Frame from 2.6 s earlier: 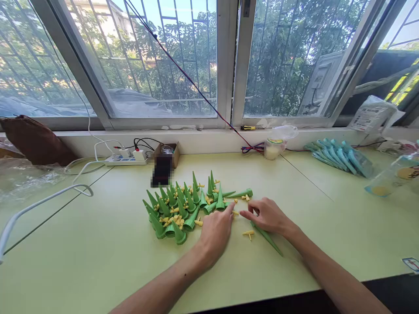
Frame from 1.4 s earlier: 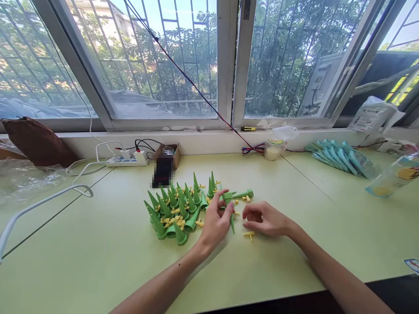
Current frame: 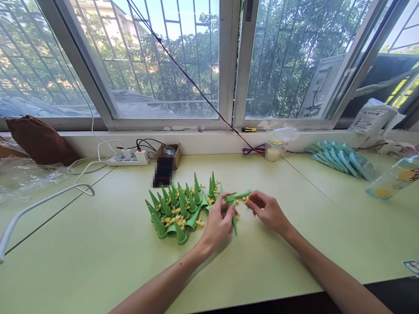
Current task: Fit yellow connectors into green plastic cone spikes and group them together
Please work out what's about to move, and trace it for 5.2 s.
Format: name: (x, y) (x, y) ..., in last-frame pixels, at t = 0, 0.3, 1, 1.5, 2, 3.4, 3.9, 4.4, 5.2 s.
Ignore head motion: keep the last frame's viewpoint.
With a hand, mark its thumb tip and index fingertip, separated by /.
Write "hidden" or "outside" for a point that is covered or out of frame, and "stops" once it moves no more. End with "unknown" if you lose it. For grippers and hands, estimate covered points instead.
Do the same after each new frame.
green plastic cone spike: (233, 219) (234, 219) (232, 217) (232, 217) (238, 236) (237, 239) stops
yellow T-shaped connector: (247, 200) (248, 198) (240, 201) (240, 201) hidden (239, 202) (239, 203) (239, 206) (239, 207)
green plastic cone spike: (222, 200) (222, 200) (222, 200) (222, 200) (222, 200) (227, 206) (229, 207) (230, 208) (231, 210)
left hand: (238, 203)/(235, 197) (238, 204)/(234, 196) (236, 204)/(234, 192) (235, 203)/(234, 194) (242, 228)/(242, 228) (229, 208)/(235, 197) (230, 208)/(236, 198) (233, 209)/(239, 205) (234, 210)/(240, 207)
right hand: (245, 201)/(249, 205) (249, 197)/(248, 200) (245, 202)/(241, 204) (245, 202)/(242, 203) (246, 207)/(244, 207) (242, 203)/(244, 204) (241, 205)/(241, 206) (240, 206)/(239, 206) (242, 202)/(246, 215)

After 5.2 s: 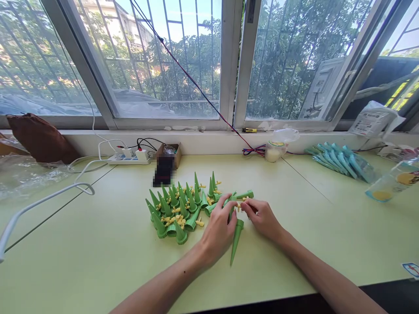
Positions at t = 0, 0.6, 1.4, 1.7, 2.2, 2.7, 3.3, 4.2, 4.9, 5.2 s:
right hand: (242, 202)/(246, 215) (240, 206)/(241, 213) (241, 205)/(243, 216) (240, 205)/(242, 213) (241, 205)/(245, 217) (239, 207)/(242, 212) (238, 208)/(239, 208) (240, 206)/(240, 209) (242, 207)/(243, 213) (243, 206)/(245, 213)

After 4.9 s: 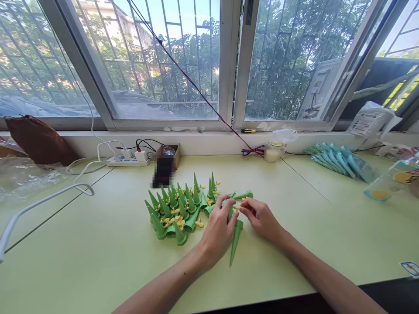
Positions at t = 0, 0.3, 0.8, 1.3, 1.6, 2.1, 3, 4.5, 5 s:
green plastic cone spike: (236, 240) (236, 240) (236, 240) (236, 240) (236, 240) (236, 240) (236, 233) (236, 219) (236, 220)
yellow T-shaped connector: (238, 209) (238, 209) (237, 209) (250, 215) (249, 214) (242, 216) stops
green plastic cone spike: (230, 211) (230, 211) (230, 211) (226, 208) (227, 209) (232, 213) (225, 203) hidden hidden
yellow T-shaped connector: hidden hidden hidden (246, 200) (246, 200) (243, 205) (244, 205) (240, 206) (239, 206)
left hand: (235, 211)/(239, 205) (235, 212)/(238, 206) (236, 212)/(239, 206) (229, 209)/(234, 202) (230, 212)/(234, 204) (234, 213)/(239, 209) (239, 230)/(241, 229) (239, 201)/(235, 203) (240, 204)/(236, 201)
right hand: (241, 207)/(243, 213) (242, 206)/(244, 214) (241, 206)/(243, 215) (252, 194)/(253, 200) (248, 203)/(250, 205) (247, 211)/(251, 216) (248, 194)/(250, 204) (242, 205)/(241, 206) (241, 206)/(241, 210)

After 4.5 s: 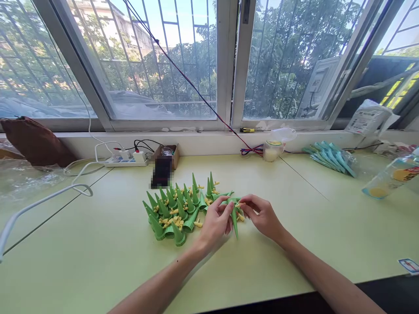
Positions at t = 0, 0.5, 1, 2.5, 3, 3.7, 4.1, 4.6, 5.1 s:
right hand: (241, 205)/(240, 206) (240, 205)/(240, 210) (240, 203)/(244, 215) (240, 206)/(245, 217) (240, 209)/(251, 218) (241, 208)/(249, 221) (239, 206)/(238, 210) (240, 207)/(241, 215) (241, 204)/(248, 219)

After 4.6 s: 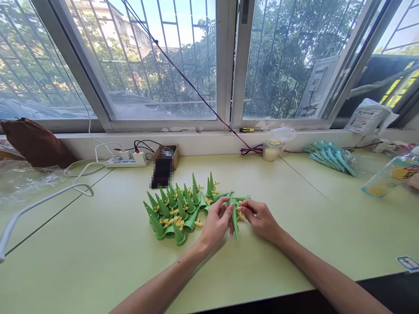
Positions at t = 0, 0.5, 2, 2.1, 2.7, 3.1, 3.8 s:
green plastic cone spike: (234, 220) (238, 224) (235, 219) (235, 219) (236, 221) (236, 220) (239, 232)
yellow T-shaped connector: (239, 208) (241, 210) (239, 208) (238, 208) (241, 208) (240, 209) (244, 201)
left hand: (237, 204)/(235, 203) (240, 208)/(237, 209) (237, 203)/(235, 202) (237, 202)/(235, 202) (238, 208)/(239, 205) (238, 207)/(238, 205) (242, 218)/(242, 215)
right hand: (240, 207)/(242, 214) (241, 204)/(248, 218) (240, 203)/(247, 216) (241, 205)/(244, 216) (242, 205)/(246, 221) (241, 203)/(245, 221) (248, 200)/(245, 204)

